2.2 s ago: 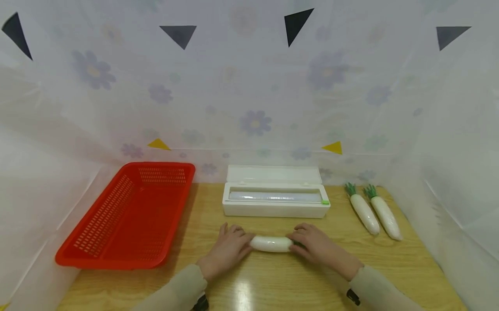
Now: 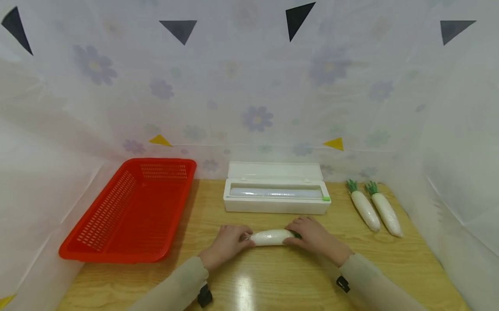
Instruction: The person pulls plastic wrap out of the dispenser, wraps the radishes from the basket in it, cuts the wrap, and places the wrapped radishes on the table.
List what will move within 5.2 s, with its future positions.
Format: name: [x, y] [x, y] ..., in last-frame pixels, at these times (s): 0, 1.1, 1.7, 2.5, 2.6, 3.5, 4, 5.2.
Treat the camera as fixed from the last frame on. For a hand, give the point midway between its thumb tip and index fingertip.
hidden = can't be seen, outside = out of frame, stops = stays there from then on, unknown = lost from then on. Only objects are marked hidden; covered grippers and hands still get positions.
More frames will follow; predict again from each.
left hand: [257, 241] [246, 234] [254, 237] [258, 236] [259, 234] [266, 229] [268, 229] [256, 233]
right hand: [286, 236] [286, 234] [285, 233] [286, 236] [285, 233] [286, 236] [286, 235] [305, 233]

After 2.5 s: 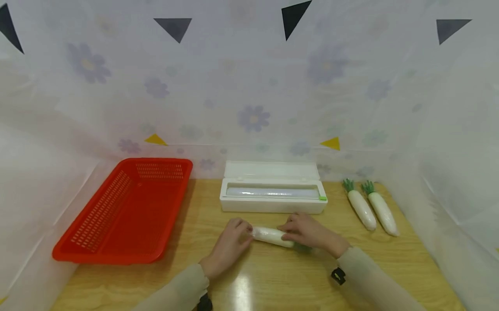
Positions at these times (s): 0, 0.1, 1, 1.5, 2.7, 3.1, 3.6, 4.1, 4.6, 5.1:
left hand: [255, 236] [256, 234] [263, 229] [265, 229] [252, 233] stops
right hand: [283, 236] [282, 233] [283, 236] [283, 235] [302, 233] [302, 233] [306, 232] [304, 229] stops

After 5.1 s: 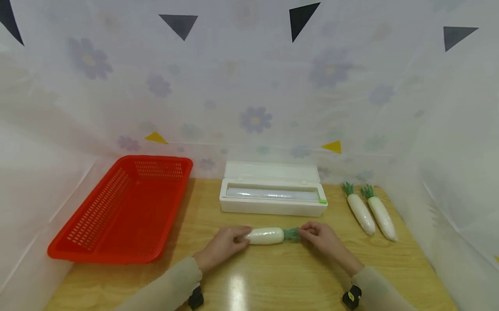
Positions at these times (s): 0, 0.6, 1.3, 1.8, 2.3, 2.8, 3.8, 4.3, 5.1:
white radish with green leaves: [270, 235] [270, 235] [269, 233] [263, 244] [268, 255] [269, 256] [331, 256] [354, 239] [338, 207]
left hand: [253, 236] [256, 236] [256, 239] [260, 256] [269, 272] [270, 274] [244, 252] [241, 249] [235, 246]
right hand: [302, 233] [300, 239] [303, 229] [301, 236] [286, 245] [272, 250] [332, 249] [356, 231] [342, 207]

